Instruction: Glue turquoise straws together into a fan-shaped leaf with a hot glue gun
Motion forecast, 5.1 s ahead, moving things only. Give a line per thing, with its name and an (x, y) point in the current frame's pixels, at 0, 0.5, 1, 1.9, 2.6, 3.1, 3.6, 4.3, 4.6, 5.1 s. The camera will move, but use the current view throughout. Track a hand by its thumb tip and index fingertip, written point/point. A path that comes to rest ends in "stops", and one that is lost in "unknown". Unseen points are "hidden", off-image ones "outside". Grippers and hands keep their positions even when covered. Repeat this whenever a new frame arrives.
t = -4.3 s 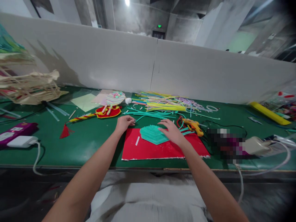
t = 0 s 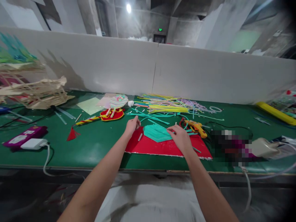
long turquoise straw: (173, 132) (166, 128) (168, 129) (170, 128) (169, 133) (165, 134) (166, 134) (178, 133) (177, 133) (170, 134)
left hand: (140, 114)/(141, 124) (137, 112)/(144, 121) (142, 117)/(144, 121) (146, 123)/(144, 123) (150, 126)/(149, 125) (155, 132)/(154, 130) (155, 133)/(154, 131) (145, 129)/(146, 126) (146, 130)/(146, 126) (140, 129)/(140, 125)
right hand: (168, 130)/(166, 131) (156, 125)/(154, 125) (157, 125)/(155, 126) (170, 128)/(167, 125) (163, 131)/(163, 130) (160, 133)/(158, 132) (160, 134)/(157, 133) (178, 134)/(176, 134) (178, 135)/(176, 135) (170, 134)/(169, 134)

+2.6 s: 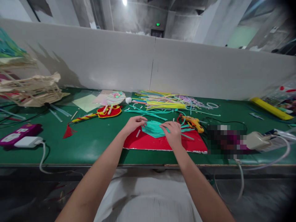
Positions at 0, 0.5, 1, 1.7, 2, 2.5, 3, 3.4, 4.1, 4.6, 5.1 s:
long turquoise straw: (166, 129) (163, 130) (163, 130) (175, 129) (174, 129) (168, 130) (165, 140) stops
left hand: (147, 122)/(147, 121) (152, 128)/(152, 126) (153, 129)/(151, 127) (142, 125)/(143, 122) (144, 127)/(144, 123) (138, 126)/(138, 122) (147, 143)/(146, 132) (147, 146)/(146, 134) (148, 146)/(146, 135) (148, 145)/(146, 134) (150, 144)/(149, 133)
right hand: (161, 127)/(160, 126) (157, 129)/(155, 128) (158, 130)/(155, 129) (175, 130)/(174, 130) (175, 130)/(173, 130) (168, 130)/(166, 130) (159, 139)/(159, 140) (157, 140)/(157, 141) stops

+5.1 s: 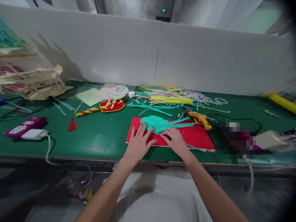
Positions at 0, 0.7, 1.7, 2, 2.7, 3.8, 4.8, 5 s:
long turquoise straw: (170, 137) (170, 137) (171, 137) (171, 137) (167, 129) (173, 131) (177, 131) (177, 131)
orange hot glue gun: (202, 120) (202, 120) (202, 120) (202, 120) (202, 120) (202, 120) (201, 118) (211, 111)
left hand: (154, 140)/(153, 128) (143, 134)/(144, 126) (153, 140)/(151, 129) (153, 141)/(151, 129) (153, 140)/(151, 129) (152, 140)/(151, 129) (154, 143)/(151, 129) (155, 144)/(151, 129)
right hand: (162, 136)/(161, 137) (162, 136)/(161, 138) (162, 137)/(161, 138) (160, 136)/(159, 134) (159, 132)/(158, 134) (171, 130)/(170, 131) (205, 120)/(205, 122) (212, 118)/(213, 119)

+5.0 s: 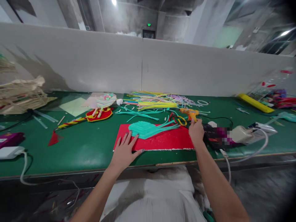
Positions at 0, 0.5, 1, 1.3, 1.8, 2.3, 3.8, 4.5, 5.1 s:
turquoise fan-shaped straw leaf: (144, 129) (144, 129) (144, 129) (145, 130) (146, 130) (146, 129) (142, 117) stops
orange hot glue gun: (191, 114) (167, 120) (162, 124) (161, 124) (162, 124) (163, 124) (162, 124) (157, 125) (157, 125)
left hand: (142, 150)/(138, 135) (140, 147)/(136, 133) (128, 127)/(128, 126) (132, 125)/(130, 123) (141, 127)/(139, 128) (142, 124)/(141, 124) (136, 120)/(138, 118) stops
right hand: (193, 120)/(194, 120) (164, 127)/(171, 124) (160, 130)/(166, 128) (160, 130)/(166, 128) (160, 130)/(166, 128) (161, 130)/(166, 128) (158, 131)/(165, 128) (158, 133)/(160, 126) (159, 134)/(161, 126)

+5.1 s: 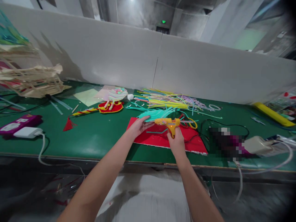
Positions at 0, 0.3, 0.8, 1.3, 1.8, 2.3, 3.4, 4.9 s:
orange hot glue gun: (170, 124) (171, 124) (173, 123) (174, 123) (175, 123) (177, 123) (180, 124) (195, 126)
right hand: (169, 133)/(172, 125) (170, 132)/(173, 126) (171, 132)/(174, 126) (173, 132)/(175, 127) (174, 132)/(175, 127) (175, 131)/(178, 126) (177, 131)/(180, 127) (189, 132)/(194, 132)

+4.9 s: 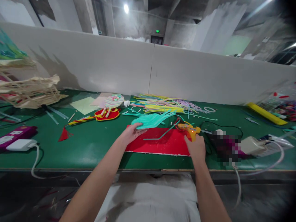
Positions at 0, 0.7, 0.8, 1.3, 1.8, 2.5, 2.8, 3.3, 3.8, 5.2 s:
turquoise fan-shaped straw leaf: (148, 121) (143, 124) (142, 124) (144, 132) (143, 134) stops
long turquoise straw: (162, 137) (163, 137) (162, 137) (155, 145) (151, 143) (152, 141) (152, 140) stops
orange hot glue gun: (191, 130) (197, 135) stops
left hand: (142, 124)/(143, 122) (138, 126)/(137, 124) (136, 126)/(135, 124) (139, 132)/(139, 131) (134, 134)/(135, 134) (136, 144)/(137, 142) stops
right hand: (186, 136)/(190, 136) (163, 137)/(159, 138) (162, 138)/(159, 140) (157, 146)/(151, 148) (154, 144)/(149, 145) (153, 143)/(151, 144) (153, 142)/(150, 143) (153, 141)/(150, 141) (152, 140)/(152, 141) (144, 142)/(145, 142)

